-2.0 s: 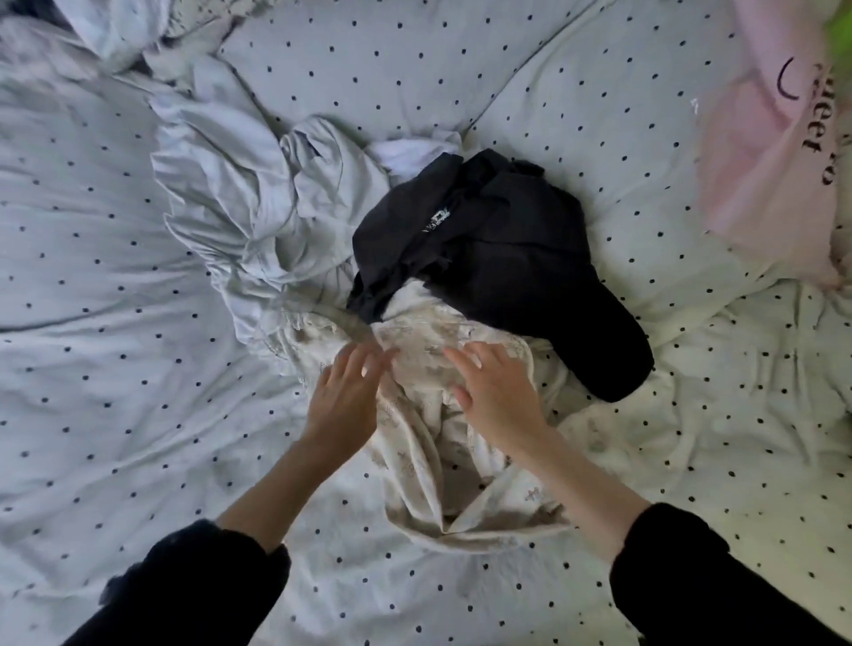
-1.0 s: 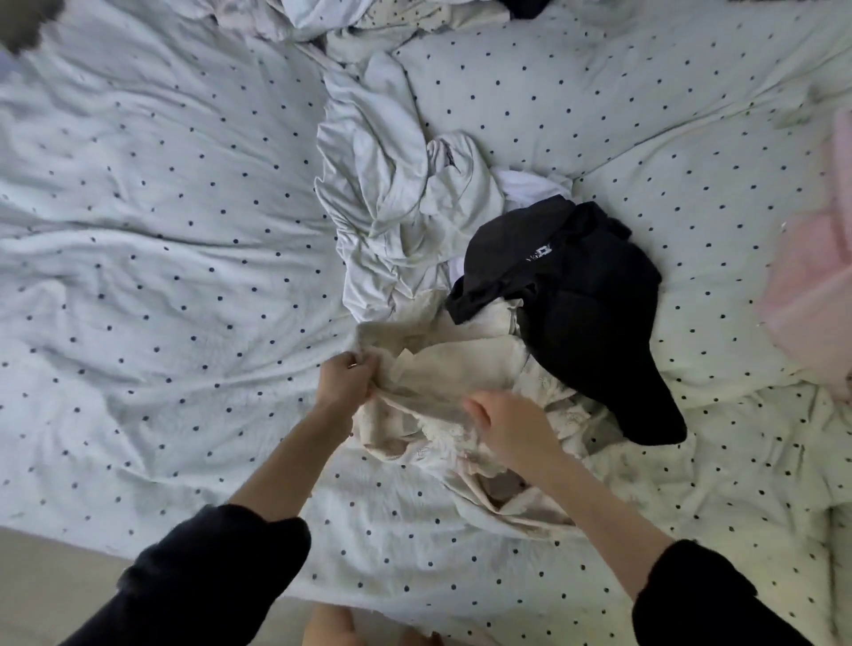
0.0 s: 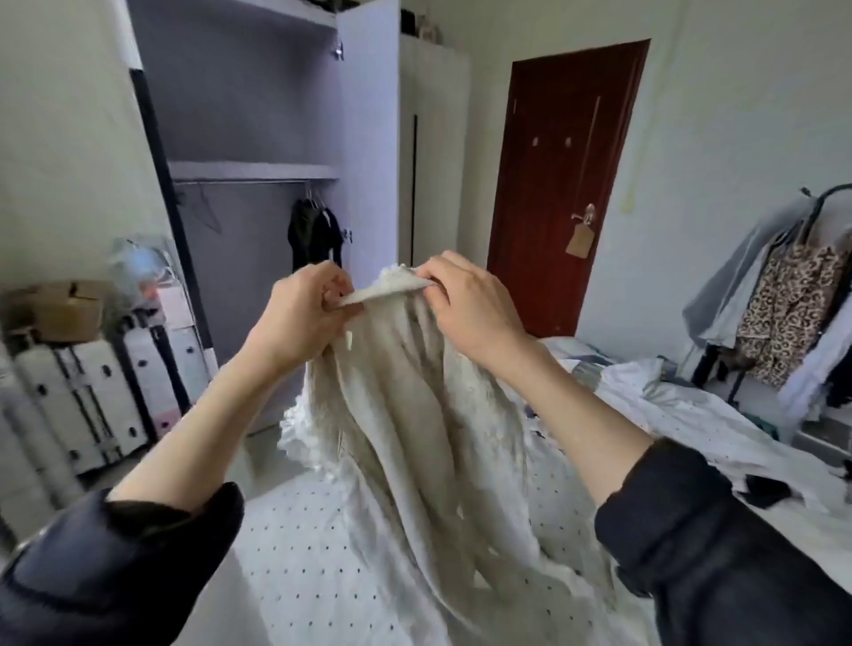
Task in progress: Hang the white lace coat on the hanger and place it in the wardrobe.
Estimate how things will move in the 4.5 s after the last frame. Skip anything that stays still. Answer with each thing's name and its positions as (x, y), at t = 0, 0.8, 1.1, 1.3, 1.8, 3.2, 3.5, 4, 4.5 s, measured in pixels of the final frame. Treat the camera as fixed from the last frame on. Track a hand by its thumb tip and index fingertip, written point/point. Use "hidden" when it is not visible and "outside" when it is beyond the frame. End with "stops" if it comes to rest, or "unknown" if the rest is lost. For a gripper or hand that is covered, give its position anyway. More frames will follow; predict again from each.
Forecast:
white lace coat: (426, 440) (103, 339) (149, 314) (177, 304) (225, 274) (236, 238) (225, 232) (227, 237) (243, 245)
white wire hanger: hidden hidden hidden hidden hidden (218, 206) (218, 206) (228, 210) (258, 218)
left hand: (360, 303)/(350, 292) (80, 283)/(78, 268) (112, 260)/(123, 257) (145, 257)/(156, 258) (220, 250)/(223, 251) (228, 226)/(229, 224) (218, 220)/(220, 216) (213, 224)/(215, 221) (231, 231)/(233, 230)
right hand: (426, 272)/(417, 274) (191, 238)/(184, 244) (207, 257)/(216, 264) (237, 255)/(234, 255) (279, 244)/(279, 242) (251, 240)/(248, 243) (218, 213)/(218, 219) (223, 209)/(220, 213) (259, 223)/(262, 225)

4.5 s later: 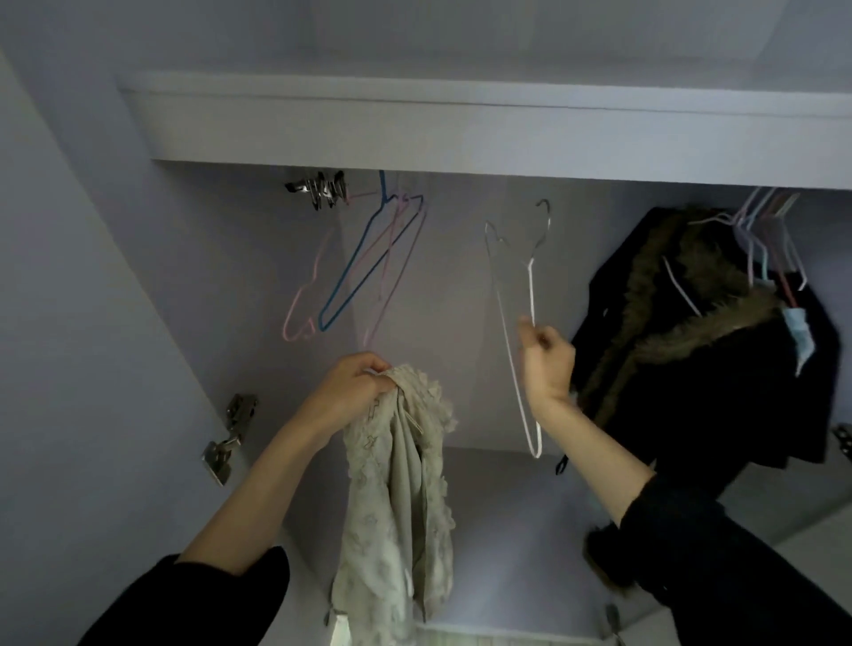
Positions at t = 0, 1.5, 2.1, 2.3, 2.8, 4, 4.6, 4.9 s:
white lace coat: (395, 493) (434, 474) (457, 473) (469, 479) (464, 482) (446, 453) (489, 461) (513, 461)
white wire hanger: (519, 333) (591, 431) (536, 432) (536, 429) (535, 446) (455, 381) (530, 369) (526, 373)
left hand: (393, 381)/(400, 380) (430, 343)/(428, 344) (510, 376)/(511, 363) (500, 380)/(498, 377) (495, 394)/(502, 391) (404, 356)/(411, 347) (482, 338)/(480, 338) (476, 320)/(489, 310)
right hand: (519, 324)/(525, 347) (588, 375)/(583, 405) (543, 365)/(550, 402) (549, 390)/(532, 395) (485, 421)/(504, 420) (655, 371)/(637, 357) (536, 359)/(534, 339) (526, 346)/(540, 364)

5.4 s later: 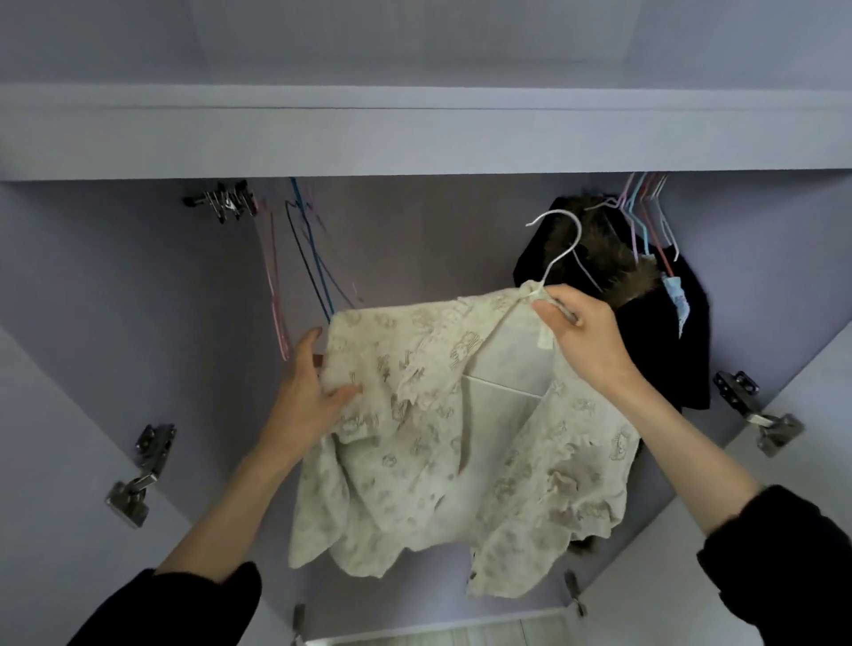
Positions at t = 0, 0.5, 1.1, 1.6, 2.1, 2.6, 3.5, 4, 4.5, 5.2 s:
white lace coat: (459, 433) (463, 434) (445, 449) (467, 468) (500, 469) (501, 466) (531, 435) (530, 348) (545, 334) (564, 354)
white wire hanger: (519, 340) (529, 345) (487, 356) (503, 374) (537, 379) (527, 357) (567, 313) (585, 233) (605, 217) (642, 184)
left hand: (362, 382)/(324, 327) (353, 317)/(338, 298) (406, 319)/(409, 325) (417, 345)/(424, 359) (454, 345)/(462, 357) (447, 327)/(454, 326) (493, 259)/(525, 209) (469, 239)/(548, 161) (468, 239)/(553, 159) (562, 346)/(586, 299)
right hand: (531, 302)/(529, 315) (537, 310)/(528, 312) (502, 312)/(529, 345) (511, 324)/(496, 311) (551, 326)/(529, 328) (570, 362)/(563, 366) (600, 322)/(590, 322) (591, 274)/(595, 261) (608, 249)/(616, 235) (682, 345)/(691, 309)

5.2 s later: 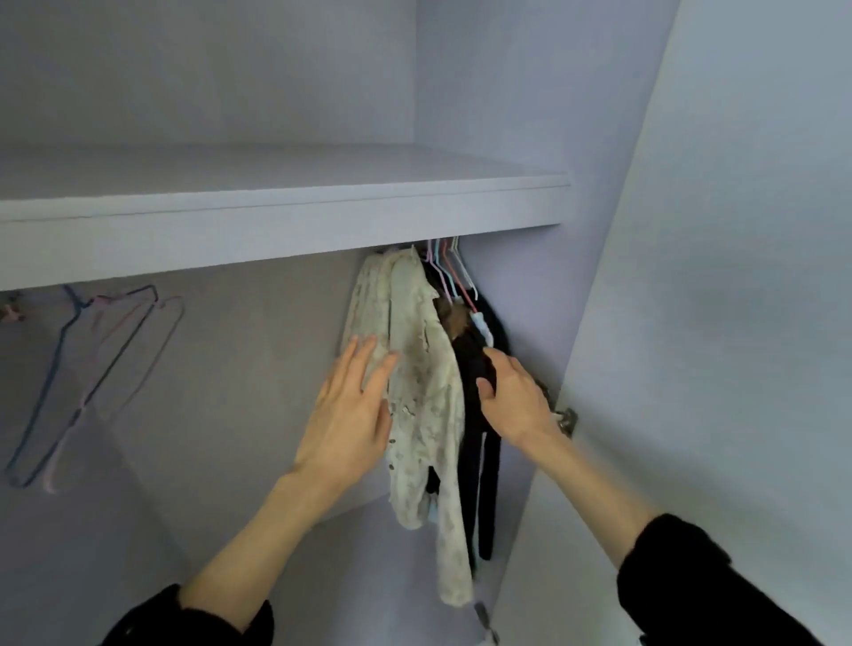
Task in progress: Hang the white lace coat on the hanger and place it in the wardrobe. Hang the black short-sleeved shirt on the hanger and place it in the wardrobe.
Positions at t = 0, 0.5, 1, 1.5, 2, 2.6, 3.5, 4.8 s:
left hand: (378, 401)/(391, 354) outside unknown
right hand: (482, 376)/(486, 344) outside unknown

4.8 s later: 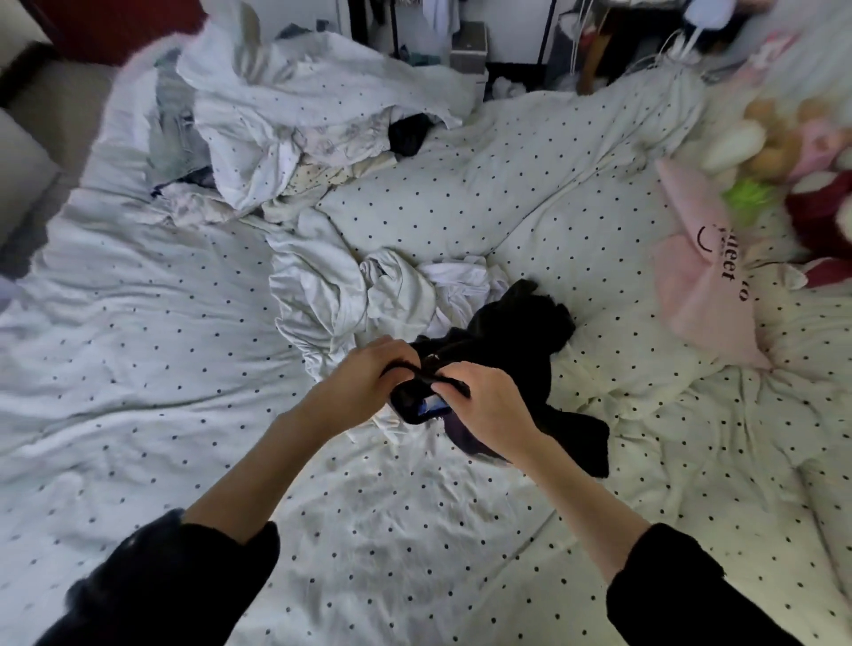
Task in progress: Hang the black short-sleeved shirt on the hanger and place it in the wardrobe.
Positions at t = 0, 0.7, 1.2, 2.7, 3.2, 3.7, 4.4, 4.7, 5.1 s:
black short-sleeved shirt: (513, 360) (75, 634) outside hidden outside outside outside outside outside
left hand: (410, 368)/(417, 369) outside unknown
right hand: (435, 378)/(433, 373) outside outside unknown

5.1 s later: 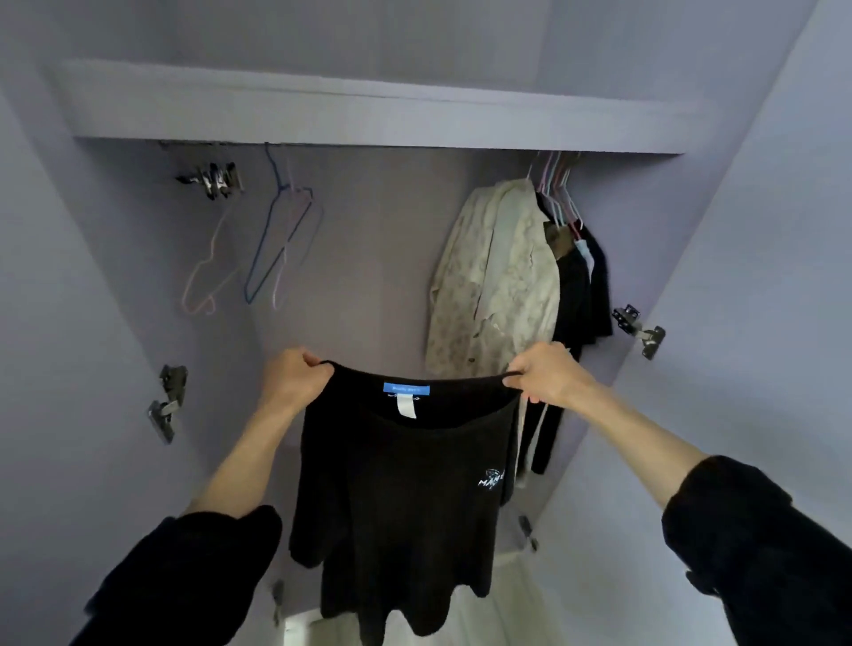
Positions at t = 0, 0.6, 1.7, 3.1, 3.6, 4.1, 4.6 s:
black short-sleeved shirt: (406, 486) (340, 389) (343, 393) (382, 392) (400, 367) (394, 378) (398, 374)
light pink hanger: (294, 240) (294, 240) (365, 245) (448, 340) (445, 314) (419, 285) (372, 298)
left hand: (322, 370)/(326, 376) (274, 337)/(276, 327) (288, 321)/(292, 312) (377, 318)/(374, 319) (403, 293)/(399, 301) (380, 268)/(399, 253) (353, 270)/(346, 304)
right hand: (506, 377)/(513, 393) (389, 327)/(385, 334) (364, 248)/(353, 245) (424, 323)/(442, 336) (432, 284)/(437, 299) (445, 397)/(445, 379) (475, 331)/(473, 329)

